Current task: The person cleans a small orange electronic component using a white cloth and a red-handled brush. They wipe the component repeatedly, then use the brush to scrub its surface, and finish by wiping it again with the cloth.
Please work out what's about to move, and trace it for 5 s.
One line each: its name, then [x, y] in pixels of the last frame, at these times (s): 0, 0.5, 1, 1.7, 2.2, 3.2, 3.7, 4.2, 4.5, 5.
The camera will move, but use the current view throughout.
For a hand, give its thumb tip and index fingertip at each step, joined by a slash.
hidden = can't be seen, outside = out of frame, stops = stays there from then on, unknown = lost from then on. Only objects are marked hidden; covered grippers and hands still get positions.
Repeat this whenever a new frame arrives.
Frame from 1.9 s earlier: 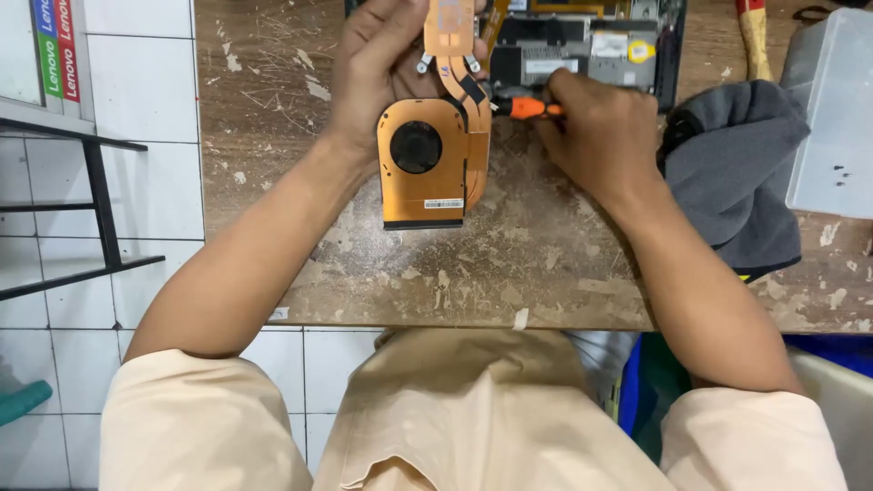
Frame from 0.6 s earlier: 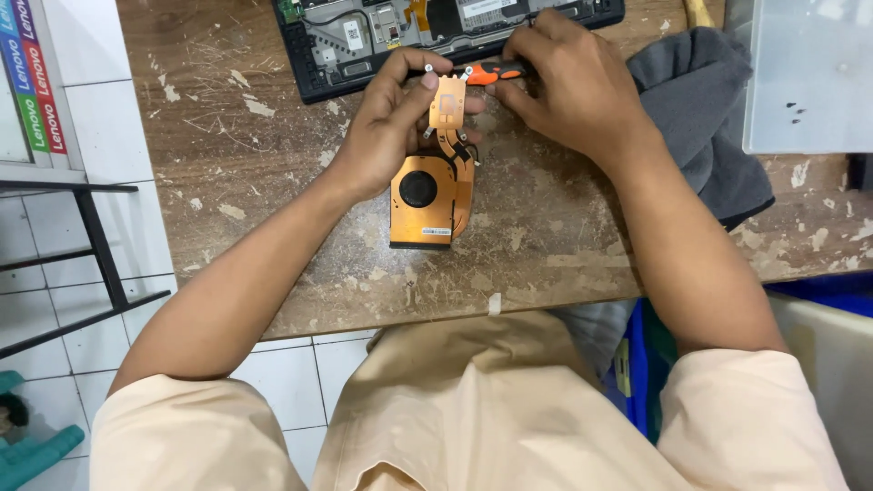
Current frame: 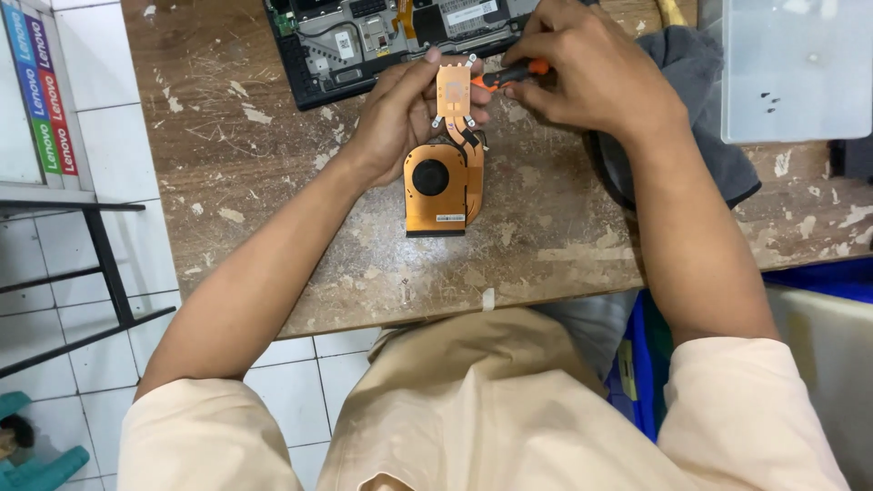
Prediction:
orange heatsink and fan assembly: [446, 161] [444, 157] [446, 161] [445, 164] [441, 163] [413, 190] stops
orange and black screwdriver: [513, 75] [491, 49] stops
small white cloth: hidden hidden outside [504, 69] [484, 87] [453, 113] [472, 111] [490, 110] [487, 110] [496, 102]
left hand: [435, 52]/[484, 69] [446, 136]/[480, 61] [457, 145]/[470, 77] [458, 142]/[480, 74] [458, 132]/[473, 93] [448, 155]/[452, 128] [444, 157]/[437, 134] [444, 160]/[445, 133] stops

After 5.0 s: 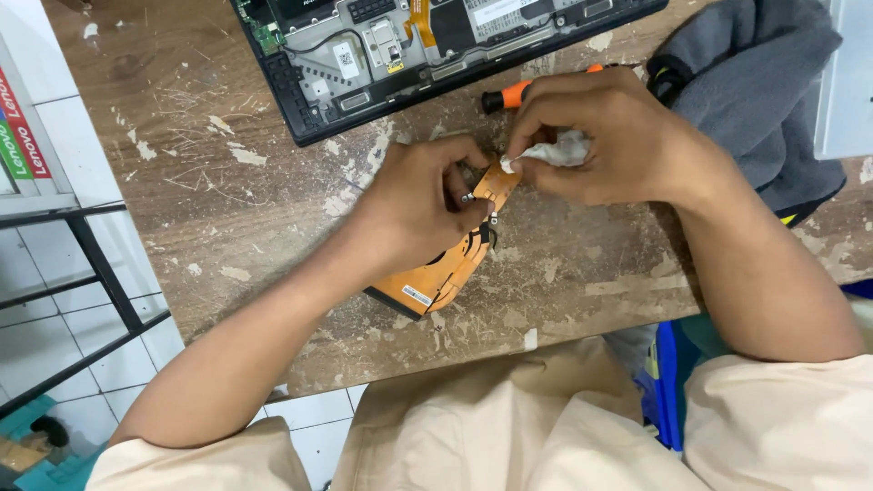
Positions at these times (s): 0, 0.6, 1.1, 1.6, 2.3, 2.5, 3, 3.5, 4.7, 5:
small white cloth: [554, 150] [519, 179] [529, 170] [554, 153] [516, 174] [540, 155] [538, 175] [534, 172] stops
left hand: [488, 212]/[491, 181] [496, 205]/[484, 199] [484, 208]/[493, 190] [479, 207]/[494, 184] [482, 203]/[485, 199] [484, 208]/[491, 177] [483, 208]/[494, 181] [485, 208]/[494, 185] [484, 207]/[496, 189] [487, 208]/[493, 181]
right hand: [526, 158]/[511, 155] [498, 191]/[489, 183] [502, 185]/[499, 177] [538, 166]/[519, 167] [494, 186]/[493, 175] [499, 172]/[499, 165] [513, 192]/[501, 188] [512, 191]/[500, 181] [502, 184]/[501, 167] [510, 185]/[501, 177]

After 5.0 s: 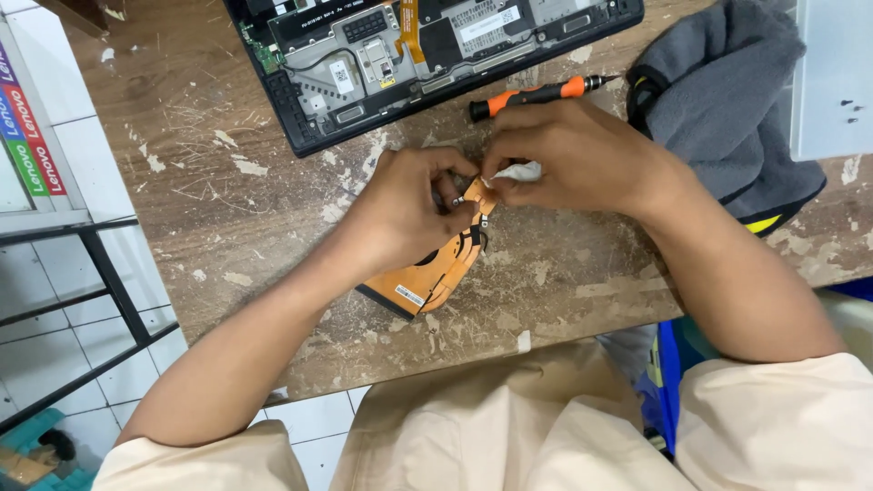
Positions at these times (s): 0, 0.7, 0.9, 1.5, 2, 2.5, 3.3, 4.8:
small white cloth: [518, 172] [512, 179] [519, 185] [518, 176] [538, 158] [538, 176] [519, 178] [532, 167]
right hand: [497, 189]/[489, 182] [491, 192]/[482, 186] [504, 199]/[490, 193] [498, 190]/[490, 186] [523, 166]/[506, 162] [528, 196]/[512, 193] [494, 200]/[493, 188] [520, 175]/[512, 175]

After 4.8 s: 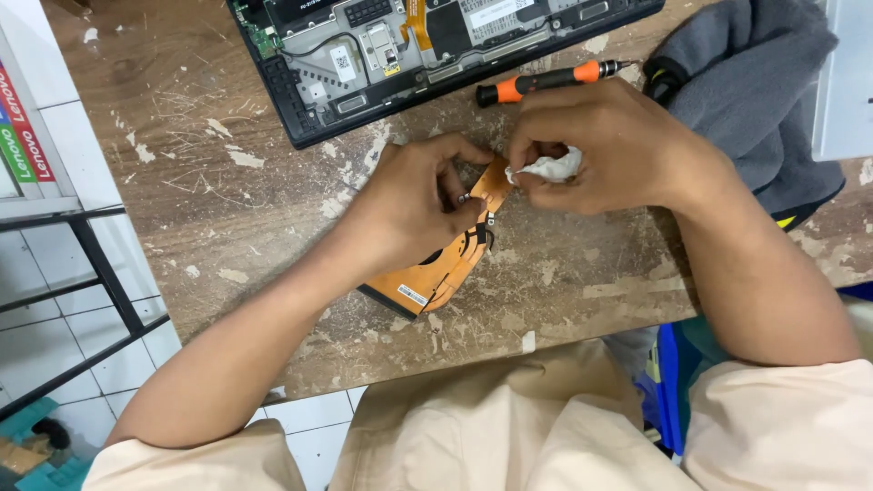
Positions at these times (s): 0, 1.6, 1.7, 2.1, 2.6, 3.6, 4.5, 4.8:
orange heatsink and fan assembly: [449, 251] [472, 247] [474, 228] [473, 224] [457, 222] [453, 233] [437, 265] [435, 267]
small white cloth: [551, 166] [642, 188] stops
wooden brush with red-tipped handle: hidden hidden outside [561, 129] [508, 220] [520, 194] [476, 226] [469, 237]
left hand: [480, 210]/[491, 168] [508, 229]/[499, 186] [509, 246]/[498, 181] [475, 242]/[507, 193] [476, 246]/[466, 210] [478, 244]/[457, 206] [487, 229]/[451, 220] [472, 228]/[447, 222]

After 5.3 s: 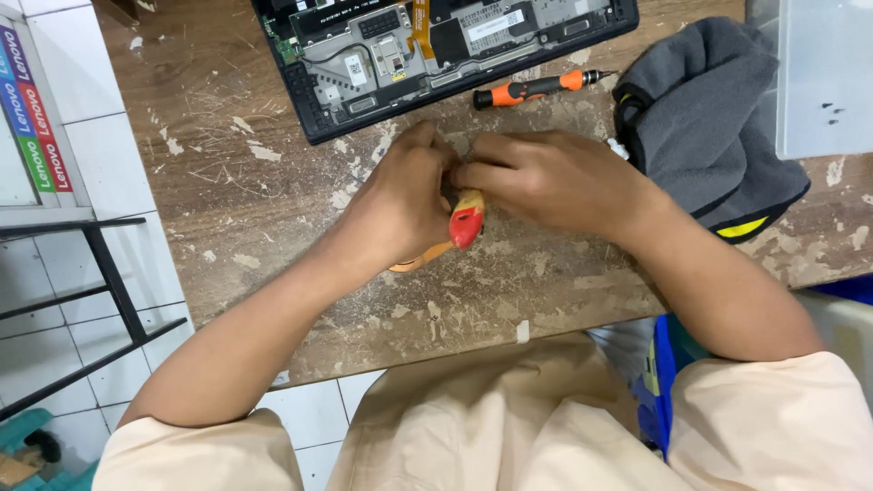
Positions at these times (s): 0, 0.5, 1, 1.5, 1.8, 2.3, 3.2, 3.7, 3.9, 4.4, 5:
orange heatsink and fan assembly: [435, 250] [448, 238] [448, 239] [443, 244] [441, 246] [441, 245] [447, 238] [457, 227] [464, 214] [455, 228] [452, 233]
wooden brush with red-tipped handle: [468, 214] [511, 156] [486, 159] [483, 195] [478, 200] [474, 210] [503, 190] [511, 147] [551, 130] [530, 161] [506, 188]
left hand: [471, 201]/[450, 205] [478, 228]/[458, 193] [477, 229]/[460, 194] [477, 231]/[456, 200] [474, 231]/[455, 201] [484, 215]/[458, 202] [470, 225]/[454, 197] [470, 225]/[454, 197] stops
right hand: [491, 182]/[466, 176] [483, 195]/[483, 175] [479, 191]/[484, 180] [485, 194]/[476, 189] [481, 196]/[477, 192] [484, 208]/[471, 200] [497, 184]/[495, 184] [483, 165]/[496, 161] [505, 161]/[512, 155] [498, 193]/[494, 184] [496, 188]/[481, 194]

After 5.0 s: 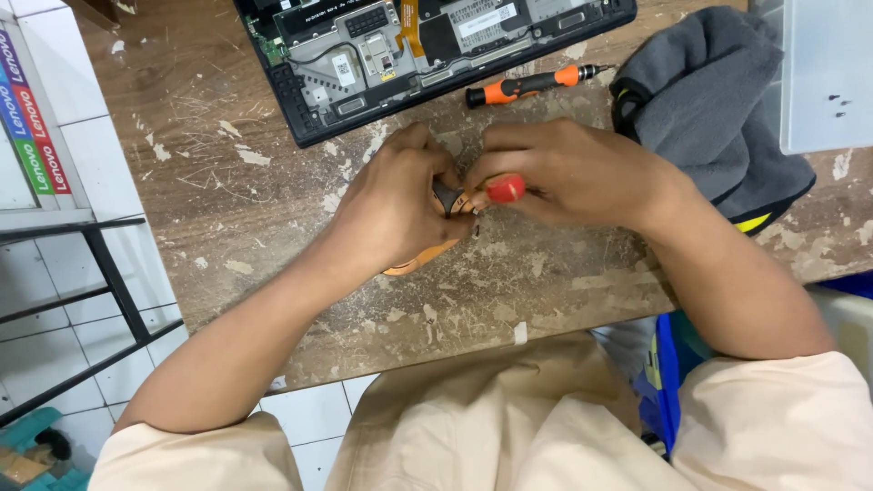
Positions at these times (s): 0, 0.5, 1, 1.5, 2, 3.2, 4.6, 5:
orange heatsink and fan assembly: [445, 236] [436, 248] [455, 217] [436, 248] [445, 236] [442, 240] [435, 249] [448, 233]
wooden brush with red-tipped handle: [496, 191] [475, 214] [525, 135] [485, 205] [505, 186] [497, 201] [457, 202] [502, 161]
right hand: [486, 191]/[471, 197] [496, 194]/[470, 192] [487, 151]/[497, 142] [480, 210]/[484, 211] [486, 192]/[480, 179] [488, 210]/[474, 197] [471, 218]/[487, 194] [487, 201]/[482, 190]

